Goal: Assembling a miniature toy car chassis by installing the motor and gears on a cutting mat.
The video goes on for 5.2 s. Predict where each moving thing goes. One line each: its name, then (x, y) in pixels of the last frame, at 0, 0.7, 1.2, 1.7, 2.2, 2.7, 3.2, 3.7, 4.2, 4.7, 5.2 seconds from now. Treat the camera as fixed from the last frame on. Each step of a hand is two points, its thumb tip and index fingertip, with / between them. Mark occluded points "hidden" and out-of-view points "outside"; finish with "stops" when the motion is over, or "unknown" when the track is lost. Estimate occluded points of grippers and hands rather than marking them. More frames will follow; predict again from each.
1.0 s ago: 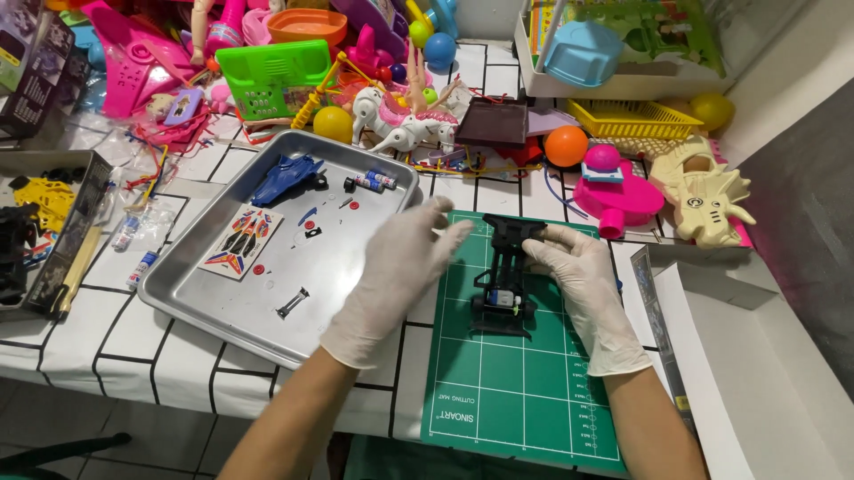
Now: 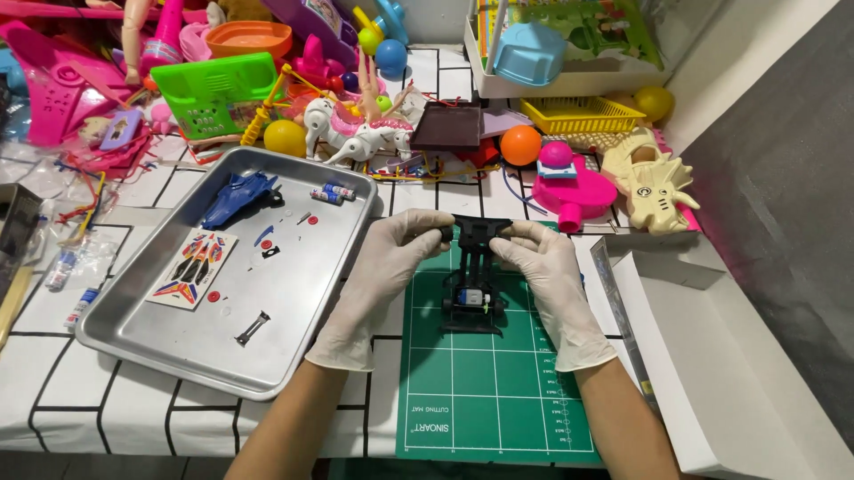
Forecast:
small black toy wheel: (446, 233) (446, 238) (446, 239) (448, 240) (448, 244) stops
left hand: (442, 235)/(454, 217) (445, 238)/(448, 221) (447, 240)/(450, 223) (450, 241)/(449, 224) (451, 247)/(449, 226) (450, 251)/(446, 232) (448, 245)/(446, 239) (453, 257)/(450, 238) (451, 246)/(447, 247) (457, 255)/(448, 243) (447, 238)/(449, 241)

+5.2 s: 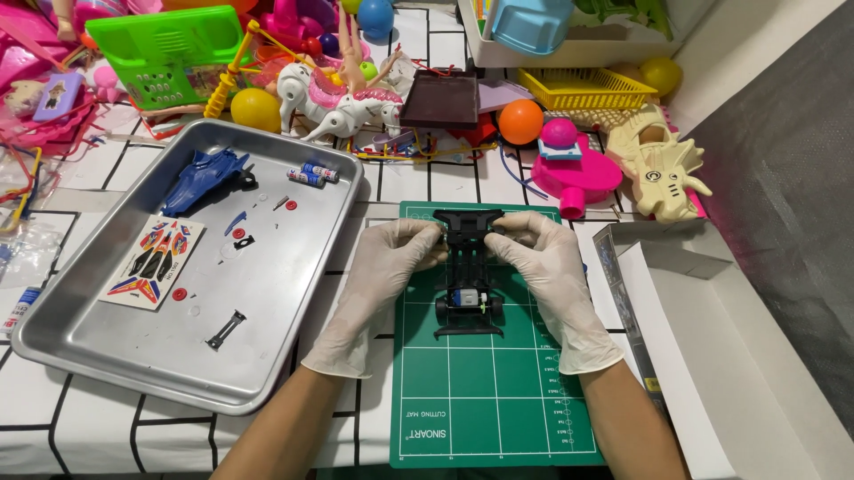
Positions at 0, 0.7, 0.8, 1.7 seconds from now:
left hand: (440, 227)/(442, 229) (437, 225)/(439, 214) (440, 231)/(439, 215) (444, 246)/(443, 232)
right hand: (481, 238)/(492, 220) (487, 235)/(485, 223) (490, 236)/(489, 225) (488, 246)/(491, 238)

